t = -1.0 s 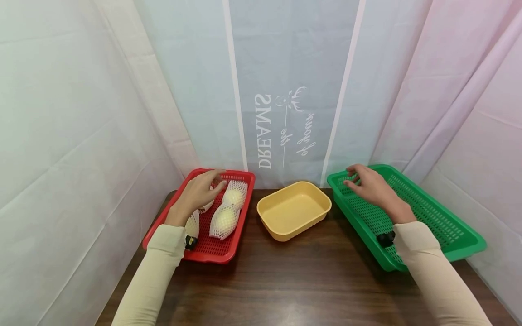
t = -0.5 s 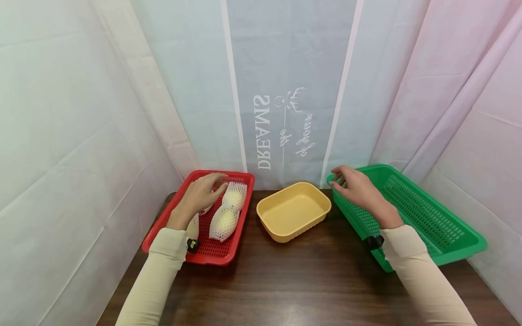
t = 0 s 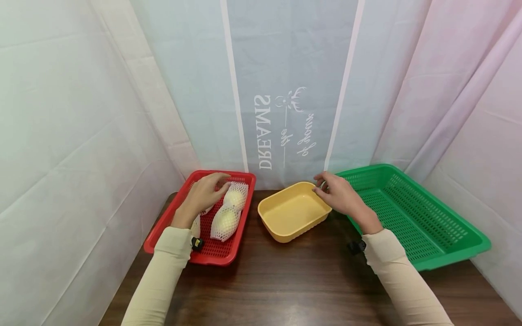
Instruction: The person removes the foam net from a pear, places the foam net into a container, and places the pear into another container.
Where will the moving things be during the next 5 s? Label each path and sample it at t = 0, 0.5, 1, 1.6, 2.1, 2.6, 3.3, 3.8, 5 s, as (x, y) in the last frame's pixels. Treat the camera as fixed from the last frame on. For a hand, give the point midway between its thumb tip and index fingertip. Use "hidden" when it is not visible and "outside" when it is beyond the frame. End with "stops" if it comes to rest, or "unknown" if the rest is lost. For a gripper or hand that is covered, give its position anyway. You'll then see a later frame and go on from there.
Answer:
left hand: (233, 183) (236, 182) (236, 184) (235, 185) (236, 187) (236, 187) (236, 189) (239, 192) (239, 198)
right hand: (318, 186) (298, 190) (284, 196) (270, 198) (264, 201) (258, 201) (255, 203) (251, 207) (248, 206)

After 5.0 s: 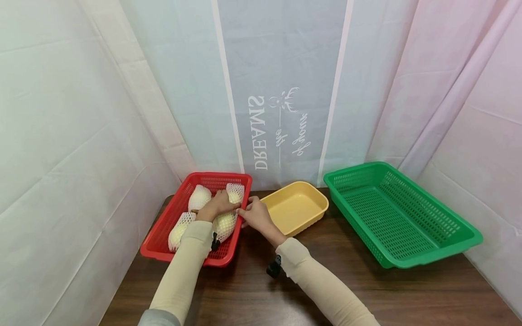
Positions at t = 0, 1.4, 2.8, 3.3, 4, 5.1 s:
yellow-green pear: (232, 198) (234, 199) (232, 192) (233, 188) (232, 187) (235, 184)
white foam net: (234, 195) (235, 195) (234, 188) (234, 185) (234, 184) (237, 180)
left hand: (235, 199) (236, 198) (234, 190) (234, 188) (234, 186) (238, 183)

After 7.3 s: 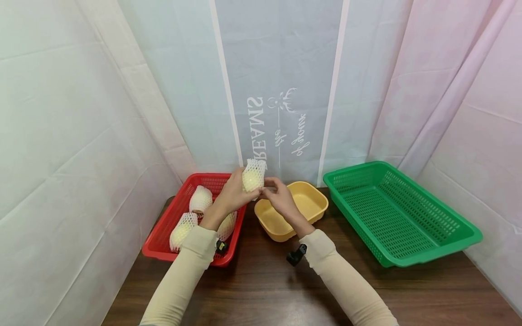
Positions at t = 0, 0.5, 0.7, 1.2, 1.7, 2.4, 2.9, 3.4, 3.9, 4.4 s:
yellow-green pear: (253, 179) (256, 179) (258, 179) (263, 179) (268, 182) (273, 187) (276, 191) (280, 195) (283, 199) (287, 205)
white foam net: (254, 176) (257, 175) (259, 176) (264, 176) (269, 179) (274, 184) (277, 189) (280, 192) (283, 196) (288, 202)
left hand: (258, 180) (263, 180) (265, 179) (271, 180) (276, 184) (280, 188) (284, 192) (284, 194) (288, 198) (292, 205)
right hand: (264, 185) (269, 183) (271, 183) (277, 183) (283, 186) (288, 191) (292, 195) (296, 195) (301, 198) (305, 204)

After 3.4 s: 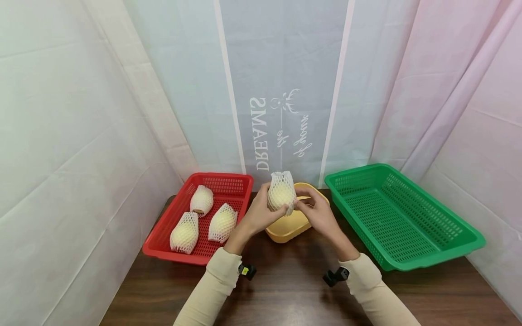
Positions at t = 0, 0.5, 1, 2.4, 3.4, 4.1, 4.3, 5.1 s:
yellow-green pear: (281, 196) (285, 200) (288, 206) (291, 236) (291, 252) (290, 256) (290, 257) (292, 260)
white foam net: (281, 193) (285, 197) (289, 203) (291, 234) (291, 251) (290, 255) (290, 256) (292, 261)
left hand: (286, 195) (289, 199) (293, 206) (298, 239) (297, 256) stops
right hand: (297, 196) (302, 200) (306, 205) (306, 238) (305, 255) (304, 258) (304, 259) (292, 250)

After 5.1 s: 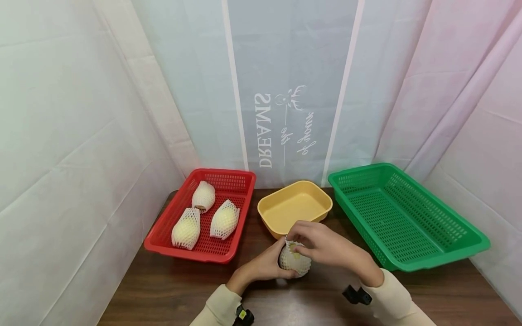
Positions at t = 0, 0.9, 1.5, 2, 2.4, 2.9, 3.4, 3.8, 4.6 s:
left hand: (303, 257) (302, 260) (302, 259) (298, 261) (297, 262) (295, 262) stops
right hand: (295, 248) (300, 252) (300, 258) (300, 262) (300, 264) (300, 264) (299, 262) (298, 259) (300, 254)

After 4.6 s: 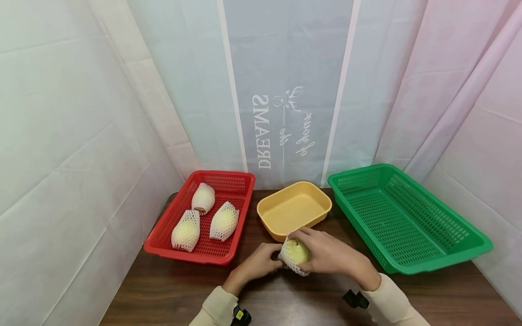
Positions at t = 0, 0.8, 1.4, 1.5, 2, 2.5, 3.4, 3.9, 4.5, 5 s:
yellow-green pear: (297, 253) (298, 241) (300, 232) (301, 230) (308, 219) (315, 210) (324, 201) (328, 195) (336, 187) (343, 185)
white foam net: (291, 259) (293, 258) (293, 254) (293, 252) (292, 246) (292, 241) (294, 226) (296, 216) (298, 207) (302, 203)
left hand: (292, 261) (293, 261) (292, 257) (293, 256) (290, 253) (289, 251) (292, 239) (295, 227) (299, 218) (300, 213)
right hand: (298, 256) (299, 244) (300, 234) (301, 232) (307, 220) (315, 211) (325, 201) (330, 194) (337, 185) (345, 182)

